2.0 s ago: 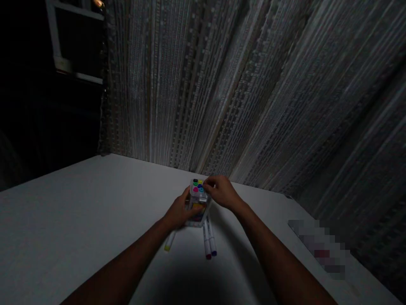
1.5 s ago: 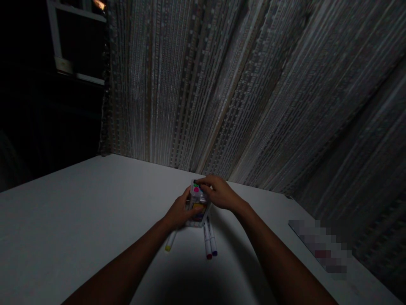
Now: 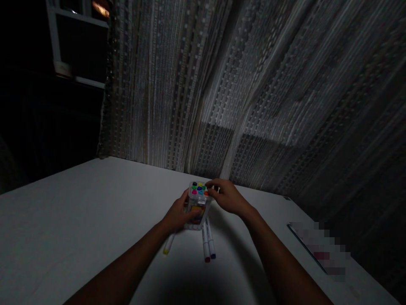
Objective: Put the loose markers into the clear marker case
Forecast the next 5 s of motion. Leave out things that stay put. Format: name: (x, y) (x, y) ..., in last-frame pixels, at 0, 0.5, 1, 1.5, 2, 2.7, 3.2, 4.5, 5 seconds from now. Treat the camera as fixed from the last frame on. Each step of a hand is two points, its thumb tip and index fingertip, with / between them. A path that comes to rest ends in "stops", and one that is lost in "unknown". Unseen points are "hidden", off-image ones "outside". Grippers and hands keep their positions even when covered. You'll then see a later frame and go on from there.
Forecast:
right hand: (208, 190)/(202, 188) (207, 190)/(201, 191) (204, 192)/(197, 189) (207, 191)/(205, 194) (209, 191)/(204, 194) (212, 207)/(207, 209) (209, 217)/(205, 210) (210, 218)/(205, 212) (204, 220)/(207, 219)

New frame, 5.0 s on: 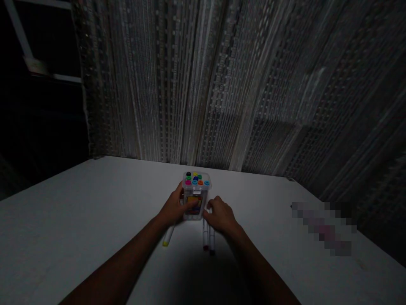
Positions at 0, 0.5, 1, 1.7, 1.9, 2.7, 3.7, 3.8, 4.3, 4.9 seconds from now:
white marker with purple cap: (212, 235) (214, 238) (216, 242) (211, 236) (211, 237) hidden (216, 231) (216, 230) (219, 234) (219, 234)
white marker with red cap: (206, 232) (206, 232) (206, 232) (206, 232) (206, 232) (206, 232) (206, 232) (209, 229) (209, 213) (212, 228)
left hand: (199, 199)/(194, 185) (198, 199)/(195, 185) (198, 201)/(194, 186) (190, 195)/(189, 180) (196, 205)/(192, 183) (196, 204)/(193, 182) (197, 201)/(193, 182) stops

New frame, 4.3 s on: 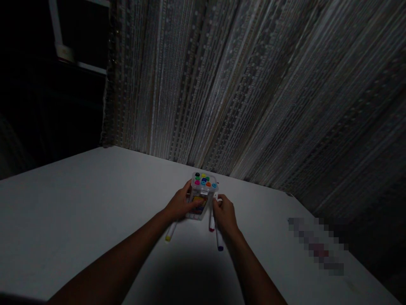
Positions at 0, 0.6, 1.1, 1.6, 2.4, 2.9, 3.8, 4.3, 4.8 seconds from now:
white marker with purple cap: (219, 233) (219, 233) (219, 233) (223, 220) (220, 177) (209, 175) (207, 179) stops
white marker with red cap: (212, 215) (213, 230) (212, 227) (212, 227) (212, 227) (212, 227) (212, 227) (212, 220) (232, 194)
right hand: (213, 198)/(212, 199) (205, 210)/(209, 207) (211, 207)/(213, 206) (221, 211)/(223, 210) (229, 174)/(230, 174) (208, 175)/(206, 176) (219, 171)/(215, 176) (218, 224)/(219, 223) (236, 186)/(236, 191)

